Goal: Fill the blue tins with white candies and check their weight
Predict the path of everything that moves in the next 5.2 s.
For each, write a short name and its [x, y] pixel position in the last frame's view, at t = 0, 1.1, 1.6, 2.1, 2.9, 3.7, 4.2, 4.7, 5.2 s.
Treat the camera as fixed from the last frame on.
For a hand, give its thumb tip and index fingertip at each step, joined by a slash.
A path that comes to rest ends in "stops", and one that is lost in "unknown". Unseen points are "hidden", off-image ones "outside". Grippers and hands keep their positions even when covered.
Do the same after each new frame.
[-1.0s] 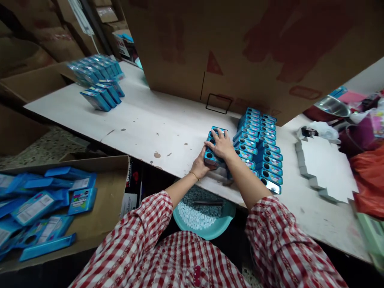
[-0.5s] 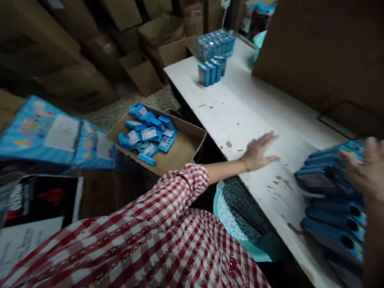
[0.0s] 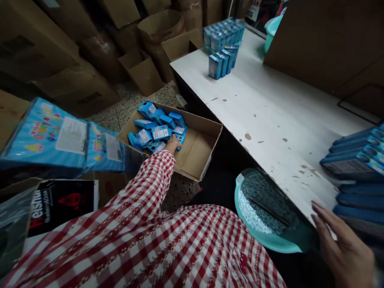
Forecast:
blue candy tin: [178, 139] [239, 221] [244, 225] [241, 213] [249, 184] [259, 200] [256, 189] [256, 191] [257, 195]
narrow metal scoop: [269, 212] [254, 206] [258, 207] [262, 208] [259, 208] [255, 206] [253, 204] [269, 212] [279, 211]
left hand: [185, 140]/[177, 136] [238, 228]/[249, 205] [245, 225]/[251, 204] [244, 210]/[242, 201] [249, 187]/[247, 175] [253, 200]/[262, 196] [255, 193]/[257, 184] [255, 195]/[258, 186] [254, 197]/[261, 191]
right hand: [309, 225]/[307, 210] [263, 222]/[261, 219] [282, 222]/[278, 220] [271, 218]/[269, 213] [271, 227]/[261, 214] unknown

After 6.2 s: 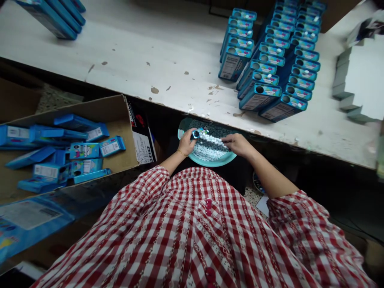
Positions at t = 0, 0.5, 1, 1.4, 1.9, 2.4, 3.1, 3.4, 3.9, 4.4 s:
narrow metal scoop: [212, 140] [218, 138] [207, 150] [213, 142] [212, 138] [221, 143] [212, 140] [211, 137] [223, 136] [224, 138]
right hand: [225, 145]/[217, 143] [230, 141]/[224, 140] [215, 153]/[207, 152] [228, 146]/[217, 144] [222, 137]/[219, 139] [231, 146]/[225, 144] [224, 146]/[217, 144] [222, 138]/[220, 141] [238, 141]/[230, 136] [238, 143]/[230, 138]

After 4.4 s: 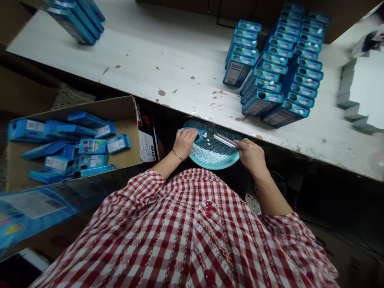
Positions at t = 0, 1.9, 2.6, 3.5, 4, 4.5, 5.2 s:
blue candy tin: [198, 135] [236, 79] stops
blue candy tin: [118, 144] [115, 142] [171, 168] [188, 133] [201, 140] [202, 138] [198, 134]
narrow metal scoop: [226, 141] [214, 150] [220, 139] [212, 148] [216, 141] [222, 143] [210, 153]
left hand: [191, 140]/[198, 133] [131, 149]/[123, 133] [167, 169]/[175, 161] [189, 140]/[185, 131] [200, 144]/[204, 136] [200, 142]/[202, 134] [199, 139]/[196, 131]
right hand: [239, 147]/[232, 141] [221, 157]/[219, 154] [226, 147]/[225, 145] [222, 152]/[217, 149] [227, 142]/[221, 143] [233, 145]/[226, 144] [219, 154]/[212, 154]

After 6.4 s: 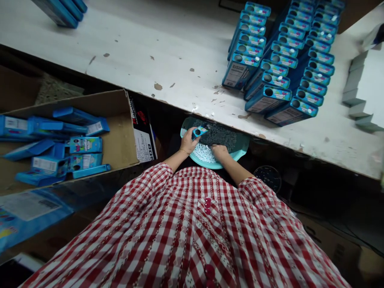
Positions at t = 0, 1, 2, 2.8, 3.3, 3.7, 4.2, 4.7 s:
narrow metal scoop: hidden [210, 136] [211, 141] [212, 139] [215, 138] [229, 145] [207, 147] [213, 140]
left hand: [199, 137]/[196, 129] [198, 139]/[199, 130] [200, 137]/[198, 130] [199, 138]/[199, 131] [199, 139]/[200, 131] [200, 141]/[203, 134] [195, 137]/[192, 129] [197, 139]/[198, 131]

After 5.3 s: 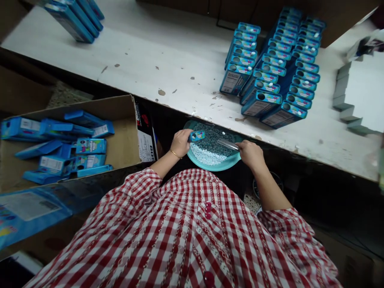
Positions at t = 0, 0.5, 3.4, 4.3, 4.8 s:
blue candy tin: [197, 136] [227, 100] [234, 86] stops
blue candy tin: [95, 171] [95, 171] [178, 137] [203, 141] [203, 139]
narrow metal scoop: [227, 144] [225, 149] [207, 147] [214, 141] [220, 141]
left hand: [190, 142]/[196, 134] [225, 106]/[224, 91] [180, 142]/[175, 132] [201, 145]/[204, 137] [200, 143]/[203, 135]
right hand: [241, 147]/[234, 144] [236, 155]/[229, 152] [205, 153]/[207, 150] [227, 142]/[222, 143] [235, 144]/[229, 143]

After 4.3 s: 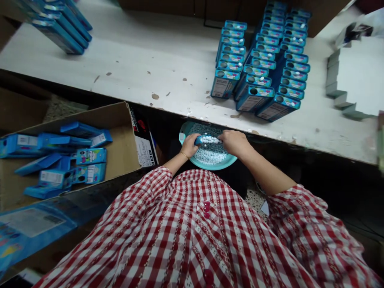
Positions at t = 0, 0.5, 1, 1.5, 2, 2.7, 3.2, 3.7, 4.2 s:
narrow metal scoop: [211, 140] [217, 140] [207, 148] [214, 142] [208, 139] [222, 140] [207, 148] [213, 143] [209, 136]
left hand: [198, 145]/[201, 137] [198, 144]/[200, 135] [197, 140]/[194, 133] [198, 142]/[197, 134] [198, 144]/[200, 136] [199, 141]/[197, 134] [197, 140]/[191, 133] [197, 141]/[195, 133] [197, 143]/[198, 135]
right hand: [223, 140]/[219, 142] [231, 141]/[226, 140] [208, 155]/[209, 151] [225, 146]/[218, 144] [214, 137]/[213, 139] [233, 144]/[228, 141] [211, 155]/[209, 152] [225, 147]/[216, 146] [219, 136]/[217, 139]

